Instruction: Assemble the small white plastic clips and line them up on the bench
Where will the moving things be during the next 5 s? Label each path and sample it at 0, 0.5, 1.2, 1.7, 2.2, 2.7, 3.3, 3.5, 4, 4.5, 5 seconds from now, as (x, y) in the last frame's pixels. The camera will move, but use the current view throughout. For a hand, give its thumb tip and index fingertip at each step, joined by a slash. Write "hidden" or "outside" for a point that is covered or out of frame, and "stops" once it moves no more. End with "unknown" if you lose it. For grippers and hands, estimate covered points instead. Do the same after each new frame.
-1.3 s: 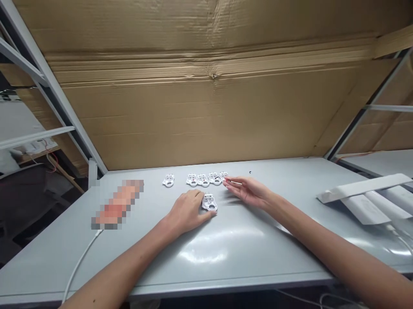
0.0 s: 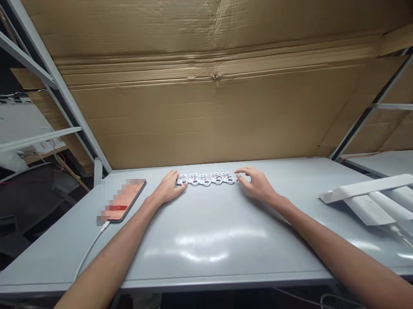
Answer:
white plastic clip: (194, 179) (194, 179) (196, 193) (203, 197) (213, 203) (212, 202) (211, 201) (211, 201) (211, 202) (198, 192) (193, 182)
left hand: (186, 183)/(182, 180) (191, 186)/(190, 172) (197, 195)/(194, 198) (209, 205)/(202, 199) (221, 214)/(213, 204) (217, 213)/(212, 203) (215, 212)/(211, 202) (215, 211)/(212, 202) (215, 212)/(211, 200) (201, 199)/(198, 189) (195, 188)/(193, 178)
right hand: (238, 177)/(232, 176) (217, 215)/(208, 196) (217, 214)/(208, 196) (218, 204)/(211, 196) (217, 200)/(213, 205) (226, 175)/(225, 177) (233, 181)/(228, 173) (232, 182)/(227, 173) (245, 177)/(240, 165) (240, 176)/(235, 169) (225, 201)/(219, 197)

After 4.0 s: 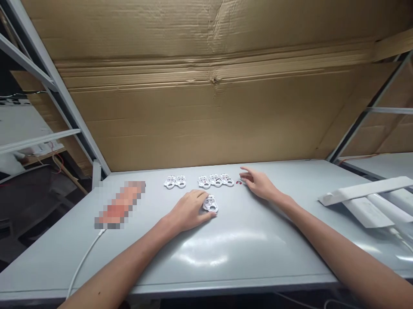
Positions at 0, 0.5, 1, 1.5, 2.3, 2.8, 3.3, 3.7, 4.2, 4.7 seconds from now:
white plastic clip: (210, 204) (198, 195) (193, 184) (191, 182) stops
white plastic clip: (204, 182) (204, 182) (204, 182) (204, 182) (204, 191) (212, 202) (212, 200) (213, 202) stops
left hand: (214, 214)/(211, 203) (201, 202)/(197, 191) (195, 190)/(192, 180) (193, 188)/(191, 177) (207, 210)/(211, 205) (200, 196)/(205, 187) (191, 188)/(192, 178) (189, 187)/(188, 177) (208, 204)/(207, 189) (218, 214)/(216, 197)
right hand: (244, 179)/(239, 167) (240, 179)/(234, 171) (225, 203)/(219, 200) (219, 213)/(210, 204) (222, 201)/(215, 201) (222, 204)/(212, 199) (217, 208)/(210, 202) (219, 204)/(212, 204) (219, 202)/(215, 206) (220, 198)/(216, 203)

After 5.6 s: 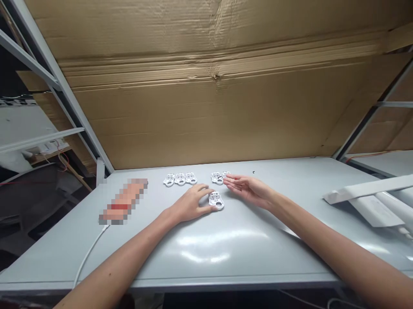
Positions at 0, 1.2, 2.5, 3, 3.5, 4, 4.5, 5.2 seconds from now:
white plastic clip: (216, 201) (210, 193) (203, 186) (200, 179) stops
white plastic clip: (217, 178) (217, 178) (217, 178) (217, 178) (217, 177) (218, 192) (211, 200) (212, 199)
left hand: (218, 209)/(216, 193) (205, 197)/(203, 184) (194, 190)/(194, 182) (193, 190)/(193, 181) (198, 192)/(198, 185) (204, 197)/(205, 187) (211, 206)/(211, 193) (211, 205)/(211, 193)
right hand: (232, 183)/(227, 175) (239, 176)/(237, 182) (204, 198)/(199, 191) (199, 193)/(197, 187) (219, 184)/(214, 174) (221, 197)/(213, 192) (216, 198)/(212, 201) (223, 179)/(219, 183)

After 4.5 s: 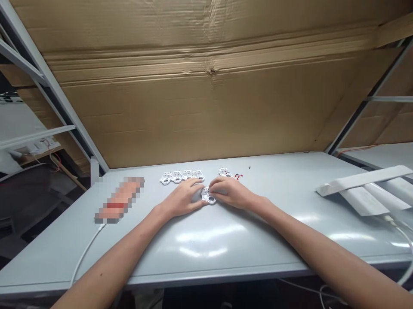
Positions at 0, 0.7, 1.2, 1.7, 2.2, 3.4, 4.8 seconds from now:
white plastic clip: (208, 196) (209, 195) (209, 195) (209, 195) (209, 194) (211, 181) (208, 176)
left hand: (207, 202)/(208, 190) (207, 202)/(207, 190) (207, 202)/(207, 189) (208, 201)/(207, 189) (208, 201)/(207, 189) (205, 196)/(202, 181) (203, 195)/(203, 182)
right hand: (213, 194)/(208, 197) (219, 175)/(215, 179) (228, 172)/(226, 167) (228, 165)/(228, 165) (244, 172)/(242, 173) (215, 189)/(208, 186) (224, 179)/(219, 173)

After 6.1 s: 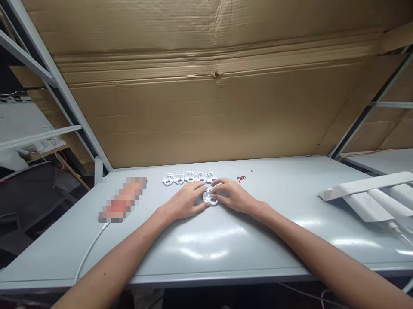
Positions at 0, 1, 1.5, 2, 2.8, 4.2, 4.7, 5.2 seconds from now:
white plastic clip: (168, 179) (168, 179) (168, 179) (168, 179) hidden (168, 179) (173, 179) (177, 177)
white plastic clip: (179, 178) (179, 178) (179, 178) (179, 178) hidden (179, 176) (183, 176) (187, 175)
white plastic clip: (190, 176) (190, 176) (190, 176) (190, 176) (190, 176) (191, 178) (195, 178) (199, 177)
white plastic clip: (200, 176) (200, 176) (200, 176) (200, 176) (200, 176) (200, 176) (204, 178) (208, 175)
white plastic clip: (210, 197) (211, 196) (212, 196) (211, 196) (224, 191) (221, 173) (224, 173) (227, 170)
left hand: (210, 204)/(212, 193) (210, 202)/(210, 193) (210, 201)/(210, 191) (206, 201)/(207, 186) (190, 190)/(184, 177) (197, 193)/(189, 178) (202, 193)/(195, 180) (204, 187)/(197, 177)
right hand: (215, 195)/(210, 198) (228, 180)/(222, 172) (239, 166)/(235, 164) (242, 174)/(239, 177) (226, 195)/(223, 200) (208, 197)/(205, 180) (210, 196)/(207, 182) (213, 189)/(211, 179)

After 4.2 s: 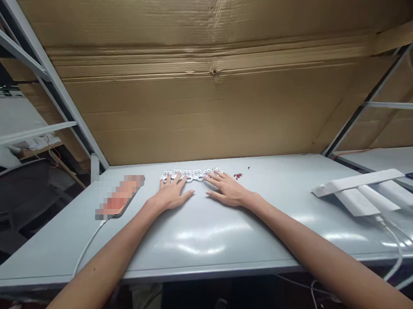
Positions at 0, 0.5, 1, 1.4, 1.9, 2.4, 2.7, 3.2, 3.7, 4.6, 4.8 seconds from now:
white plastic clip: (166, 176) (171, 176) (175, 175) stops
white plastic clip: (177, 173) (181, 174) (185, 172) stops
white plastic clip: (199, 175) (202, 175) (206, 173) stops
white plastic clip: (208, 173) (212, 173) (215, 170) stops
white plastic clip: (218, 171) (221, 170) (225, 168) stops
left hand: (195, 190)/(187, 176) (200, 190)/(193, 177) (201, 185)/(195, 175) (201, 184)/(195, 174) (201, 184)/(197, 175) (204, 196)/(203, 192) (205, 198)/(203, 196) (203, 201)/(204, 193) (201, 201)/(202, 189) (180, 181)/(179, 172) (178, 181)/(178, 179)
right hand: (206, 194)/(202, 178) (208, 193)/(205, 180) (211, 186)/(209, 176) (210, 185)/(209, 176) (211, 186)/(208, 177) (210, 201)/(205, 191) (210, 201)/(205, 191) (210, 199)/(204, 187) (211, 201)/(205, 189) (235, 177)/(231, 179) (239, 178)/(235, 181)

